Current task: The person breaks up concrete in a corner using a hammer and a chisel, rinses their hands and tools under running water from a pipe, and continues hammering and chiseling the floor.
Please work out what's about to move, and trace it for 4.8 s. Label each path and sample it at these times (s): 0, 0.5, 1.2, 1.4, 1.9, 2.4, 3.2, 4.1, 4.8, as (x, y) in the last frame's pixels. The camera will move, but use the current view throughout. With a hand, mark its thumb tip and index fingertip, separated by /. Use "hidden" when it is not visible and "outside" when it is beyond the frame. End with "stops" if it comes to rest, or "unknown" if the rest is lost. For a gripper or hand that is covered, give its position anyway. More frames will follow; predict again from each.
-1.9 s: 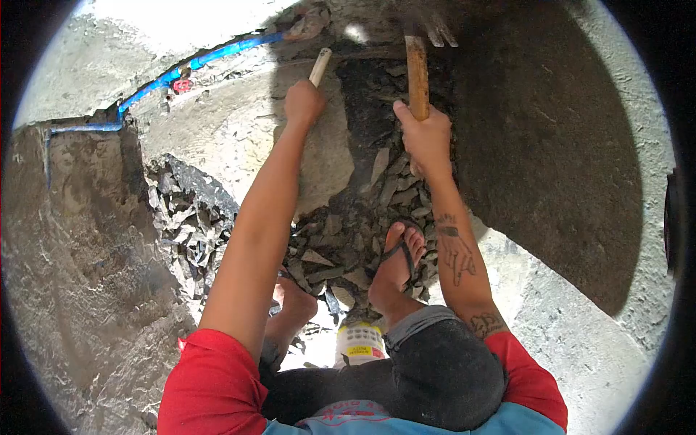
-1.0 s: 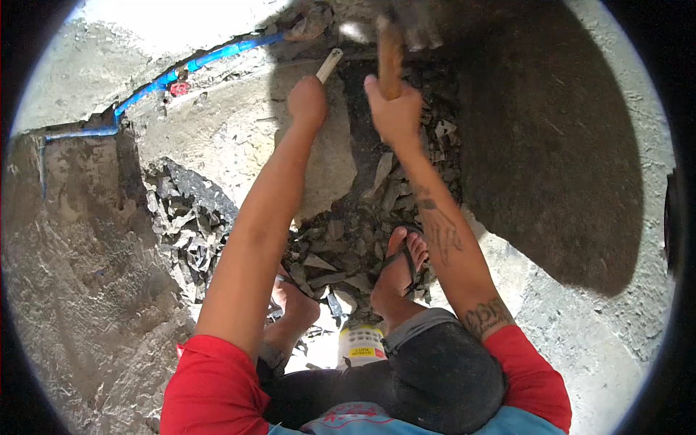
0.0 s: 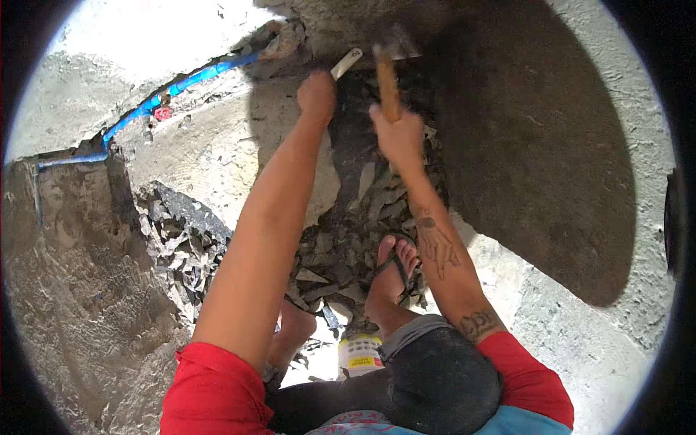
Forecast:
claw hammer with wooden handle: (387, 85) (410, 92) (381, 94) (419, 76) (411, 77) (424, 80) (448, 81) (432, 100) (464, 76)
chisel with white handle: (334, 75) (349, 78) (337, 80) (342, 81) (353, 76) (358, 71) (368, 74) stops
left hand: (324, 82)/(322, 84) (350, 92)/(342, 89) (335, 97)/(330, 96) (341, 95)/(335, 94) (347, 91)/(342, 86) (349, 80)/(346, 80) (363, 92)/(358, 87) (358, 80)/(354, 77) (357, 81)/(352, 78)
right hand: (374, 110)/(381, 117) (393, 117)/(398, 129) (375, 120)/(381, 132) (395, 102)/(398, 113) (396, 108)/(400, 119) (402, 109)/(409, 121) (416, 102)/(418, 108) (406, 119)/(409, 131) (425, 95)/(420, 113)

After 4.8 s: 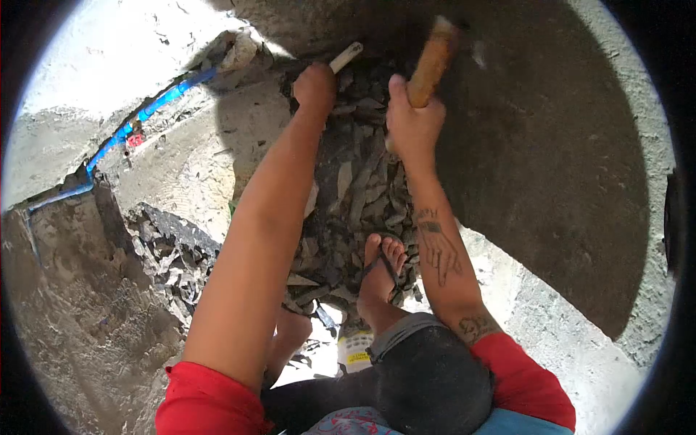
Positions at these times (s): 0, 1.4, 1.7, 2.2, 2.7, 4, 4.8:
claw hammer with wooden handle: (432, 63) (391, 125) (392, 152) (398, 85) (418, 95) (428, 96) (424, 111)
chisel with white handle: (334, 66) (341, 95) (349, 73) (356, 60) (352, 68) (382, 61) (300, 87)
left hand: (323, 79)/(318, 76) (328, 109)/(325, 103) (337, 86)/(333, 80) (346, 71)/(343, 71) (345, 85)/(338, 83) (372, 72)/(369, 64) (302, 105)/(292, 103)
right hand: (388, 89)/(386, 109) (386, 151)/(393, 160) (382, 175)/(389, 191) (387, 110)/(393, 123) (399, 124)/(404, 137) (406, 122)/(406, 139) (399, 138)/(403, 149)

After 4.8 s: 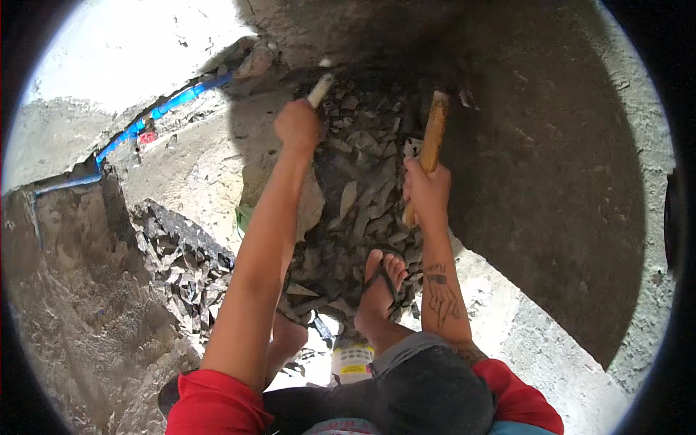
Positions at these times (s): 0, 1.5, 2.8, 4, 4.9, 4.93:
claw hammer with wooden handle: (434, 133) (392, 113) (386, 128) (396, 122) (383, 154) (382, 155)
chisel with white handle: (313, 100) (320, 87) (326, 83) (321, 99) (280, 108) (271, 111)
left hand: (314, 118)/(305, 115) (313, 84)/(306, 99) (318, 81)/(311, 91) (308, 106)/(306, 106) (289, 123)/(282, 120) (287, 121)/(280, 120)
right hand: (407, 159)/(410, 170) (369, 141)/(373, 159) (361, 150)/(364, 165) (353, 149)/(358, 158) (356, 188)/(363, 194) (354, 189)/(361, 196)

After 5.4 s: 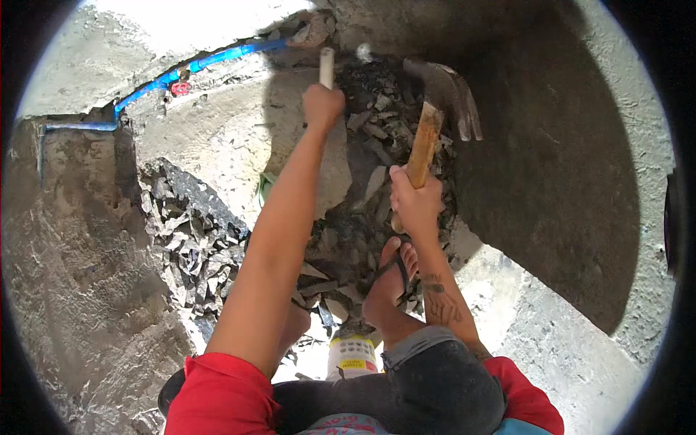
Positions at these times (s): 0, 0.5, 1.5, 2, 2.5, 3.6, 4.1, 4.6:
claw hammer with wooden handle: (425, 139) (426, 134) (432, 134) (438, 137) (434, 136) (396, 168) (472, 277) (500, 412)
chisel with white handle: (326, 83) (319, 86) (338, 86) (348, 82) (354, 80) (254, 102) (160, 286) (241, 369)
left hand: (340, 96)/(329, 96) (330, 97)/(322, 99) (343, 101)/(332, 98) (350, 97)/(343, 95) (343, 90)/(341, 88) (236, 119)/(237, 113) (167, 300)/(163, 300) (249, 376)/(252, 381)
right hand: (397, 169)/(396, 183) (392, 166)/(391, 179) (401, 164)/(398, 177) (403, 166)/(404, 178) (400, 165)/(400, 178) (390, 190)/(397, 200) (459, 303)/(458, 311) (476, 418)/(473, 420)

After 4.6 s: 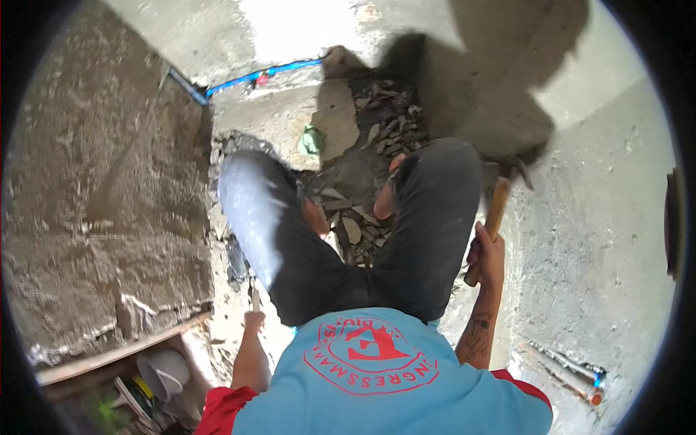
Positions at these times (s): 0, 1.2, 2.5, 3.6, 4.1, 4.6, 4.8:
claw hammer with wooden handle: (497, 207) (510, 134) (612, 343) outside outside outside outside
chisel with white handle: (256, 302) (266, 33) (505, 159) hidden hidden outside outside
left hand: (262, 313)/(263, 319) (277, 51)/(279, 57) (498, 160)/(498, 150) unknown
right hand: (478, 224)/(481, 238) (477, 158)/(469, 174) (619, 314)/(603, 319) outside outside outside outside

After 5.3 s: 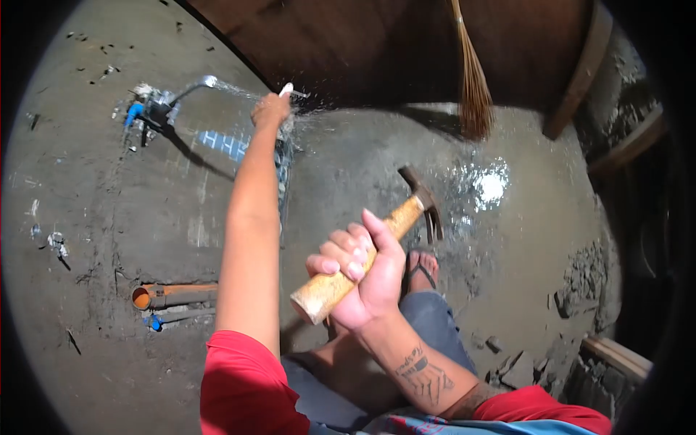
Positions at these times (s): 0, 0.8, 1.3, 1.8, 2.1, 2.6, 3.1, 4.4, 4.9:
claw hammer with wooden handle: (396, 224) (379, 239) (391, 230) (407, 226) (421, 242) (473, 357) (371, 332) (410, 286) (438, 289)
chisel with white handle: (284, 95) (282, 104) (278, 125) (278, 88) (267, 233) (238, 297) (237, 302) (228, 289) (260, 373)
left hand: (282, 97)/(275, 97) (288, 99)/(285, 113) (286, 108)/(283, 120) (287, 103)/(273, 89) (267, 241)/(260, 236) (239, 310)/(233, 304) (238, 313)/(233, 309) (240, 301)/(231, 300) (270, 377)/(261, 379)
right hand: (372, 212)/(376, 248) (359, 224)/(364, 257) (370, 215)/(376, 252) (386, 210)/(387, 243) (412, 212)/(420, 254) (451, 361)/(462, 377) (355, 350)/(374, 356) (371, 293)/(372, 301) (406, 285)/(412, 300)

